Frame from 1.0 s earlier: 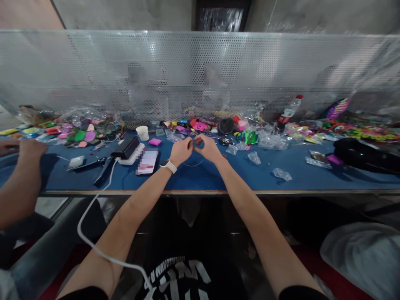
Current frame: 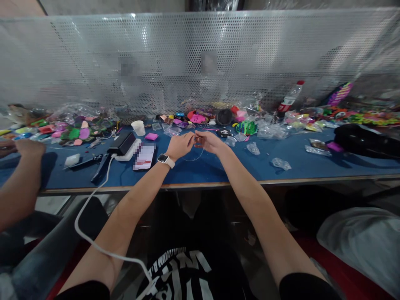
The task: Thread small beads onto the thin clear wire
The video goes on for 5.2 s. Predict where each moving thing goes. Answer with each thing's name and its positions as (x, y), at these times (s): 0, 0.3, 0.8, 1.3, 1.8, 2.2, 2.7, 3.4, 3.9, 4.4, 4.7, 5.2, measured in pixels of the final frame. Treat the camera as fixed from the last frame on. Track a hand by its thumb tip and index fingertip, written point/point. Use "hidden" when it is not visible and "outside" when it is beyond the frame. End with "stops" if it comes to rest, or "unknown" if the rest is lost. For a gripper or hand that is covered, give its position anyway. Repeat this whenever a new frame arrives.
thin clear beading wire: (194, 157) (193, 152) (191, 150) (191, 152) (190, 152) (189, 146) (186, 143) (188, 141) (186, 145) (188, 147) (190, 149) (196, 154)
left hand: (193, 138)/(193, 139) (185, 133)/(187, 135) (184, 133)/(184, 136) (190, 134)/(190, 135) (188, 134)/(189, 135) (180, 129)/(181, 132) (176, 123)/(179, 128) (177, 124)/(180, 128) (179, 128)/(181, 132) (178, 129)/(181, 132) (183, 132)/(184, 134) (192, 138)/(194, 138)
right hand: (193, 130)/(196, 137) (192, 129)/(194, 130) (194, 131)/(191, 127) (193, 136)/(187, 132) (195, 142)/(188, 125) (194, 139)/(193, 127) (188, 141)/(189, 137) (194, 133)/(195, 131) (190, 145)/(186, 148) (192, 140)/(188, 141) (190, 138)/(189, 139) (208, 118)/(208, 118)

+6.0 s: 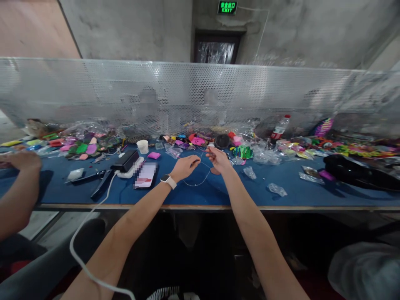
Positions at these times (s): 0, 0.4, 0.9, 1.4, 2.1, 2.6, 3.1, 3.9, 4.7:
thin clear beading wire: (199, 179) (194, 173) (196, 173) (195, 172) (195, 171) (193, 172) (195, 171) (191, 173) (191, 170)
left hand: (199, 162)/(200, 162) (188, 152)/(189, 155) (191, 154)/(192, 154) (192, 152)/(194, 150) (192, 152)/(194, 152) (191, 152)/(192, 152) (191, 149)/(190, 151) (189, 149)/(187, 151) unknown
right hand: (208, 145)/(209, 147) (198, 150)/(199, 153) (196, 152)/(197, 156) unknown

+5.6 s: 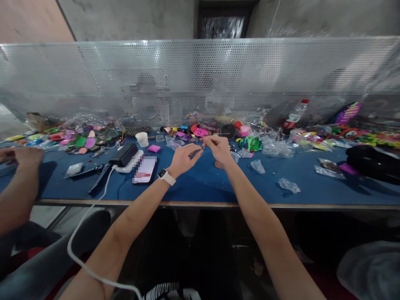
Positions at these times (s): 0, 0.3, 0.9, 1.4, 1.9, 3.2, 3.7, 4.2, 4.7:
thin clear beading wire: (199, 156) (200, 158) (197, 157) (197, 163) (196, 164) (196, 167) stops
left hand: (202, 150)/(202, 151) (204, 153)/(203, 154) (197, 146)/(198, 147) (196, 145)/(197, 147) (196, 147)/(197, 149) (194, 148)/(194, 152) (195, 148)/(195, 151) (195, 148)/(195, 150) (199, 154)/(201, 154)
right hand: (204, 138)/(201, 144) (200, 142)/(200, 151) (199, 146)/(193, 143) (198, 150)/(192, 139) (196, 149)/(198, 152) (196, 148)/(194, 152) (198, 157)/(195, 153) (195, 151)/(197, 152) (200, 148)/(201, 157)

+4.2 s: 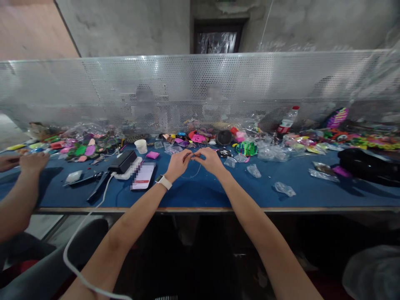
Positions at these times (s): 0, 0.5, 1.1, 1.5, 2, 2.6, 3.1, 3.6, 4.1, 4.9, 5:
right hand: (191, 156)/(193, 157) (196, 154)/(198, 162) (194, 152)/(195, 154) (194, 151)/(190, 151) (192, 152)/(189, 152) (194, 156)/(192, 148) (192, 158)/(193, 152) (197, 148)/(198, 158) (197, 146)/(195, 152) (193, 154)/(191, 150) (193, 155)/(192, 150)

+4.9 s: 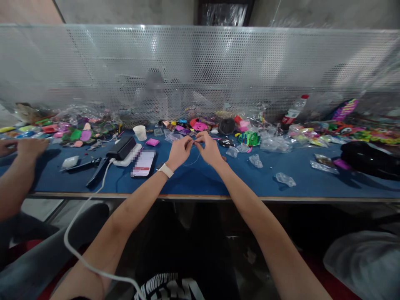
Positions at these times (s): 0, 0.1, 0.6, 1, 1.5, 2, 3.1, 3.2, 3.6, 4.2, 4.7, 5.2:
left hand: (192, 141)/(193, 145) (193, 142)/(194, 145) (194, 141)/(195, 144) (196, 144)/(197, 146) (197, 147)/(198, 147) (198, 146)/(199, 146) (196, 144)/(196, 145) (197, 145)/(198, 146) (202, 146)/(200, 149) (195, 139)/(195, 142) (192, 136)/(192, 141) (190, 136)/(190, 141)
right hand: (196, 142)/(194, 138) (196, 143)/(195, 138) (194, 145)/(195, 143) (197, 142)/(197, 152) (199, 143)/(200, 148) (205, 132)/(204, 146) (199, 143)/(194, 135) (199, 144)/(193, 137) (200, 146)/(199, 146) (199, 148)/(196, 149) (207, 144)/(200, 139) (193, 146)/(190, 148)

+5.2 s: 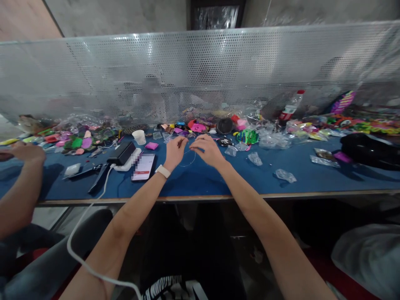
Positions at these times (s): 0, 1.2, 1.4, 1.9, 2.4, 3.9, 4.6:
left hand: (187, 138)/(188, 143) (195, 145)/(197, 142) (192, 143)/(193, 140) (191, 142)/(191, 141) (189, 141)/(192, 142) (193, 149)/(196, 147) (190, 143)/(192, 146)
right hand: (190, 148)/(188, 150) (200, 137)/(200, 139) (195, 142)/(195, 142) (197, 144)/(194, 143) (190, 147)/(189, 143) (195, 140)/(198, 147) (194, 144)/(189, 144)

